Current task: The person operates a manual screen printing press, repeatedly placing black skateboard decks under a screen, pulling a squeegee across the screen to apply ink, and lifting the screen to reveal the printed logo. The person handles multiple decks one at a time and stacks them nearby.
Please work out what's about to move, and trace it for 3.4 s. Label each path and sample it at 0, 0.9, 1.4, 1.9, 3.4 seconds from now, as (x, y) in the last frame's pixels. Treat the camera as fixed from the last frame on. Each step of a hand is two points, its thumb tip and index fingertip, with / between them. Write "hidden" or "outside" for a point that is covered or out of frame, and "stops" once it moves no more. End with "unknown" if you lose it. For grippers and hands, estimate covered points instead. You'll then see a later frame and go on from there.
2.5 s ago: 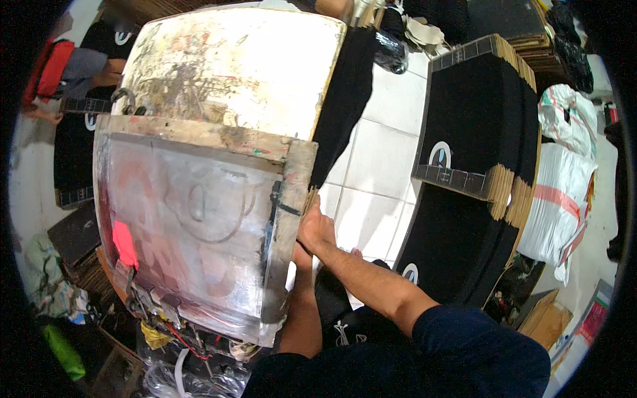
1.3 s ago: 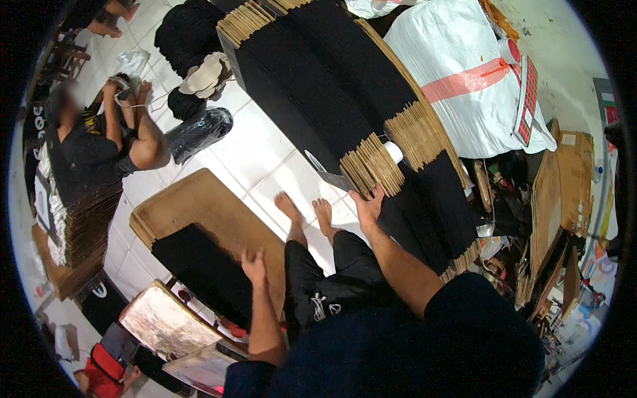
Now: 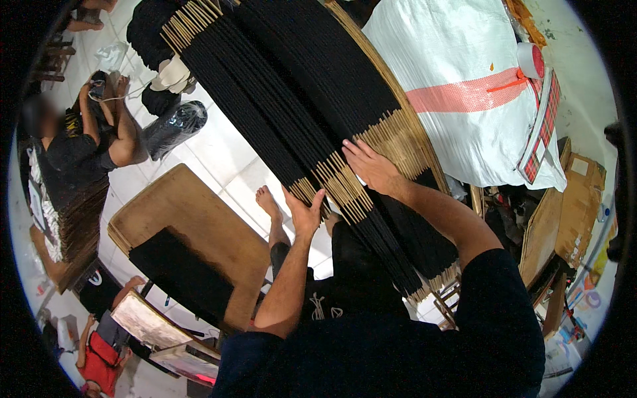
stack of boards with black fabric: (244, 114) (265, 119) (256, 114) (265, 200) (150, 206)
left hand: (324, 191)/(285, 179) (309, 197)/(308, 197) (301, 199)/(307, 192) (293, 267)/(303, 263) (268, 278)/(270, 276)
right hand: (361, 174)/(349, 154) (277, 171)/(295, 127) (270, 166)/(283, 132) (265, 197)/(287, 178) (204, 219)/(206, 199)

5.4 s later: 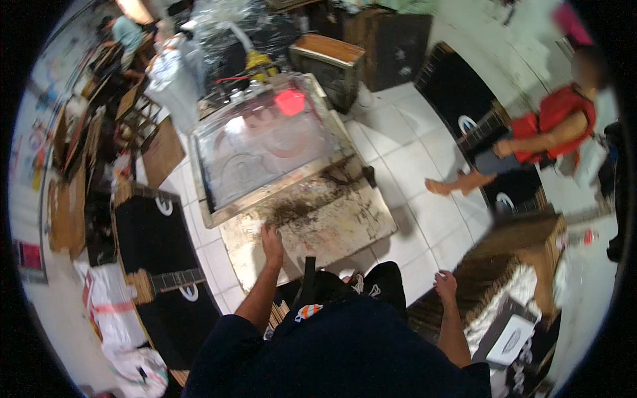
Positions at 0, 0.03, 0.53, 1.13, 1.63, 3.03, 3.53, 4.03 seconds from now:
wooden screen printing frame: (269, 147) (269, 147) (269, 147) (260, 145) (234, 87) (224, 63) (222, 62) (209, 72)
board with black printed fabric: hidden hidden hidden hidden hidden (146, 293) (210, 249) (282, 188)
left hand: (275, 230)/(270, 222) (270, 223)/(266, 219) (262, 212)/(254, 209) (265, 207)/(262, 199) (224, 233)/(226, 234) (126, 373)/(133, 381) (199, 342)/(209, 346) (239, 259)/(232, 267)
right hand: (435, 279)/(437, 277) (431, 264)/(434, 260) (338, 183)/(333, 180) (308, 158)/(305, 145) (258, 32)/(258, 28) (227, 1)/outside (218, 15)/(225, 10) (212, 15)/(222, 13)

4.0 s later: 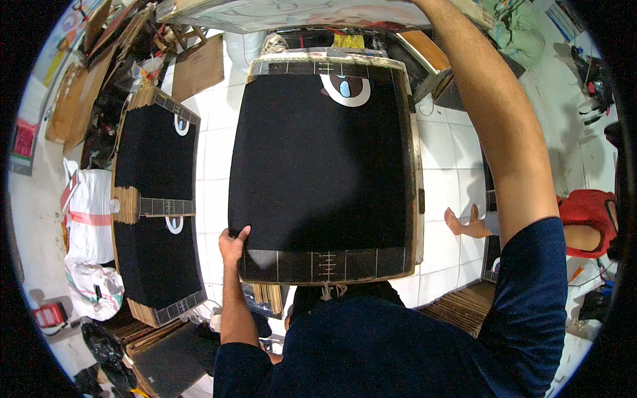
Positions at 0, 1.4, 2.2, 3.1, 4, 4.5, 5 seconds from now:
wooden screen printing frame: (314, 12) (328, 120) (327, 124) (327, 124) (327, 124) (327, 121) (325, 36)
small wooden squeegee: (375, 59) (375, 59) (374, 69) (377, 81) (377, 67) (376, 56) hidden
board with black printed fabric: (324, 169) (333, 210) stops
left hand: (249, 227)/(237, 230) (263, 164)/(283, 170) (308, 206)/(291, 180) (306, 206)/(293, 180) (296, 194)/(295, 174) (297, 189)/(296, 170) (193, 178)/(175, 174)
right hand: outside (362, 159)/(364, 145) (380, 73)/(375, 63) (384, 88)/(383, 81) (380, 74)/(376, 62) (379, 125)/(381, 110) outside

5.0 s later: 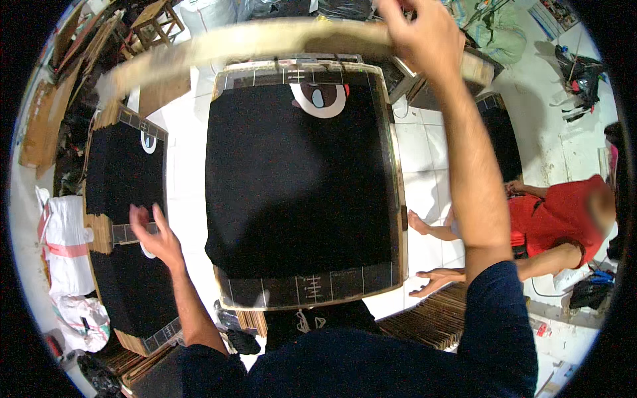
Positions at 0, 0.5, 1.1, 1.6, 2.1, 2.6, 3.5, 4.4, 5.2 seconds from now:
wooden screen printing frame: (294, 42) (342, 2) (330, 0) (291, 5) (296, 3) (286, 6) (282, 8) (269, 21) (300, 137)
board with black printed fabric: hidden (239, 270) (172, 254) (112, 341) (96, 277) (200, 208) (298, 198) (309, 236) (309, 236)
left hand: (157, 213)/(139, 210) (244, 306)/(243, 303) (149, 278)/(155, 286) (46, 290)/(46, 300) unknown
right hand: outside outside outside outside outside outside outside outside (352, 75)/(358, 52)

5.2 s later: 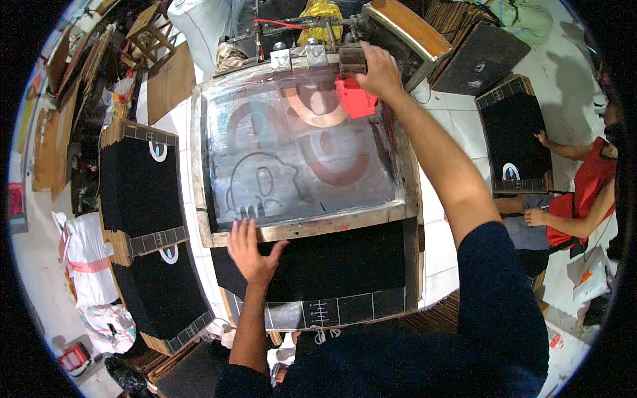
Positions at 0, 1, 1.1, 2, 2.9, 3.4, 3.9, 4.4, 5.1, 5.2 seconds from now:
wooden screen printing frame: (304, 149) (298, 149) (298, 149) (298, 149) (297, 150) (291, 148) (279, 2) outside outside outside
small wooden squeegee: (352, 61) (343, 79) (347, 85) (354, 101) (352, 60) (348, 58) hidden hidden hidden hidden
board with black printed fabric: hidden hidden hidden hidden hidden hidden hidden (265, 261) (152, 273) (133, 289)
left hand: (279, 241)/(251, 223) (290, 245)/(263, 222) (290, 245)/(263, 222) (291, 243)/(263, 222) (275, 246)/(259, 228) (277, 248)/(249, 226) (212, 270)/(214, 271) (262, 308)/(257, 306) (125, 334)/(124, 333) (109, 365)/(109, 364)
right hand: (359, 71)/(363, 44) (363, 87)/(357, 74) (370, 92)/(362, 80) (376, 108)/(370, 98) (356, 69)/(350, 51) (353, 206)/(361, 184) outside outside outside unknown

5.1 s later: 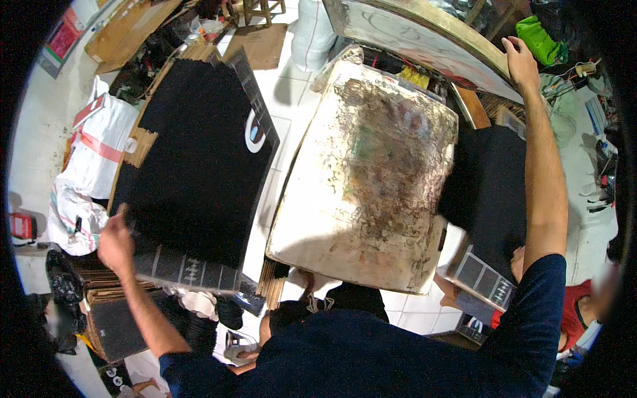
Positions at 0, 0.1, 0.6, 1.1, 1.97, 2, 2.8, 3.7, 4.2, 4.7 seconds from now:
wooden screen printing frame: (428, 42) (427, 41) (420, 36) (411, 42) (404, 39) (404, 38) (415, 37) (425, 21) (422, 29) (407, 35)
board with black printed fabric: (194, 174) (169, 174) (227, 169) (354, 184) (358, 192) (358, 192) (359, 180) stops
left hand: (119, 216)/(116, 216) (71, 238)/(70, 239) (135, 266)/(143, 270) (250, 227)/(251, 234) (274, 237)/(257, 239) (273, 236)/(257, 239) (313, 173)/(290, 155) (412, 126)/(402, 97) (415, 122)/(417, 94) (434, 190)/(431, 179)

